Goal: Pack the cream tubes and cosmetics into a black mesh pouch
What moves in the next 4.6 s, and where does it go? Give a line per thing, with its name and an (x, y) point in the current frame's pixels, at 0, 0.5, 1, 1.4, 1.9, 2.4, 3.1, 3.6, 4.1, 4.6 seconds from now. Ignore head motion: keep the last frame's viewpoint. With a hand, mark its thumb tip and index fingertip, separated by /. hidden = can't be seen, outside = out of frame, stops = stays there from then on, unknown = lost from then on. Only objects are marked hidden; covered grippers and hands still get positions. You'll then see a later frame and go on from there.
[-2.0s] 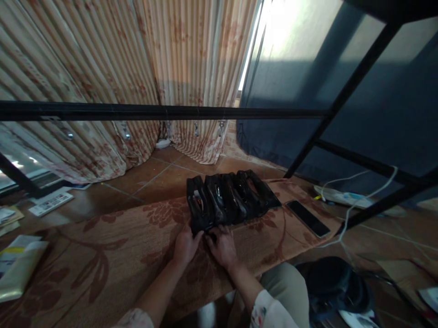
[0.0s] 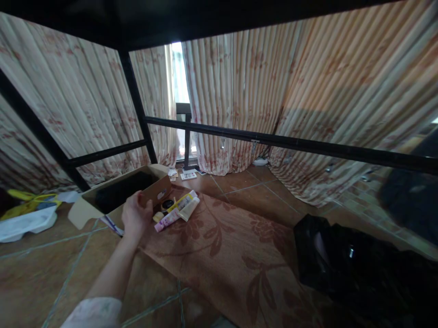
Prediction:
black mesh pouch: (122, 190) (155, 190) (198, 189) (272, 267) (274, 282) (286, 290) (277, 276) (273, 252) (267, 262) (267, 268)

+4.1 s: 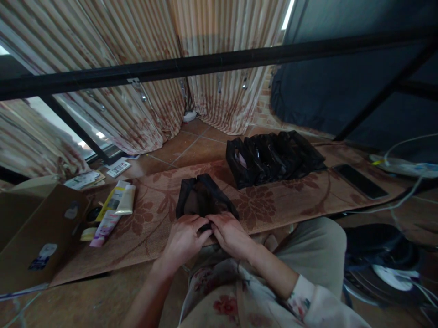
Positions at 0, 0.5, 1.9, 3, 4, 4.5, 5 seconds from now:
black mesh pouch: (204, 198) (209, 201) (213, 202) (231, 206) (213, 200) (213, 192) (200, 198)
left hand: (209, 231)/(210, 227) (214, 238)/(211, 231) (213, 232)/(215, 223) (191, 226)/(187, 218) unknown
right hand: (212, 225)/(205, 223) (211, 237)/(213, 230) (217, 233)/(215, 224) (242, 228)/(237, 210) (235, 210)/(226, 200) (236, 206)/(219, 201) (219, 207)/(206, 214)

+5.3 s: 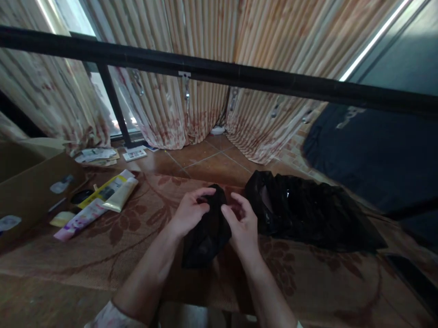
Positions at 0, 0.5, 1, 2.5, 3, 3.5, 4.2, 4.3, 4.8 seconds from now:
black mesh pouch: (207, 230) (201, 211) (201, 209) (208, 209) stops
left hand: (207, 210)/(216, 194) (186, 199)/(189, 188) (186, 198)/(185, 188) (197, 197)/(200, 189) (202, 207)/(205, 186) (195, 205)/(194, 186) (200, 203)/(199, 189) stops
right hand: (225, 210)/(231, 198) (221, 213)/(223, 200) (224, 205)/(226, 198) (220, 208)/(220, 200) (212, 211)/(215, 202) (221, 208)/(223, 201) (222, 207)/(225, 200) stops

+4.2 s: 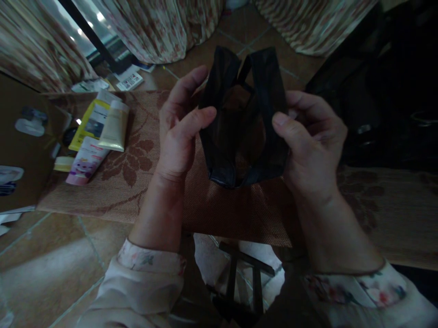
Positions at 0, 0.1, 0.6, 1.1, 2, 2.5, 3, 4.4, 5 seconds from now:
black mesh pouch: (244, 118) (244, 118) (243, 117) (231, 125) (226, 134) stops
pale gold cream tube with white cap: (115, 126) (115, 126) (115, 126) (115, 126) (115, 126) (124, 128) (160, 99) (174, 113) (178, 115)
left hand: (223, 109)/(217, 76) (221, 108)/(218, 76) (217, 109)/(215, 72) (209, 115)/(200, 72) (134, 123)/(118, 108) (126, 136)/(112, 132) (147, 96)/(154, 86) (134, 85)/(174, 73) (144, 92)/(177, 81)
right hand: (274, 115)/(282, 99) (275, 115)/(283, 99) (274, 118)/(286, 93) (269, 127)/(267, 112) (262, 132)/(265, 118) (259, 134)/(262, 117) stops

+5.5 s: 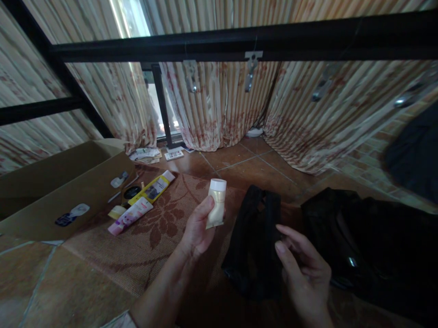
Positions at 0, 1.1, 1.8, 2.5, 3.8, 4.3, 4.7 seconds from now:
pale gold cream tube with white cap: (216, 203) (217, 205) (219, 206) (219, 206) (222, 210) stops
left hand: (213, 198)/(220, 199) (219, 198)/(226, 198) (212, 195)/(228, 196) (210, 197)/(225, 196) (229, 207)/(224, 206) (223, 204)/(226, 208) (218, 199)/(227, 202)

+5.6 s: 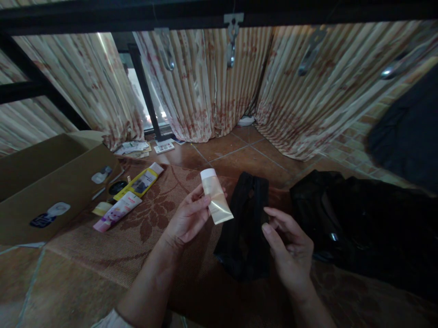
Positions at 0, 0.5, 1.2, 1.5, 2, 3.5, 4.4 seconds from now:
pale gold cream tube with white cap: (216, 197) (214, 198) (214, 198) (213, 198) (207, 197) (212, 204) (214, 206)
left hand: (212, 198)/(215, 183) (212, 200)/(214, 186) (212, 200)/(214, 187) (213, 199)/(214, 190) (205, 187)/(211, 186) (220, 201)/(216, 195) (223, 201)/(220, 200)

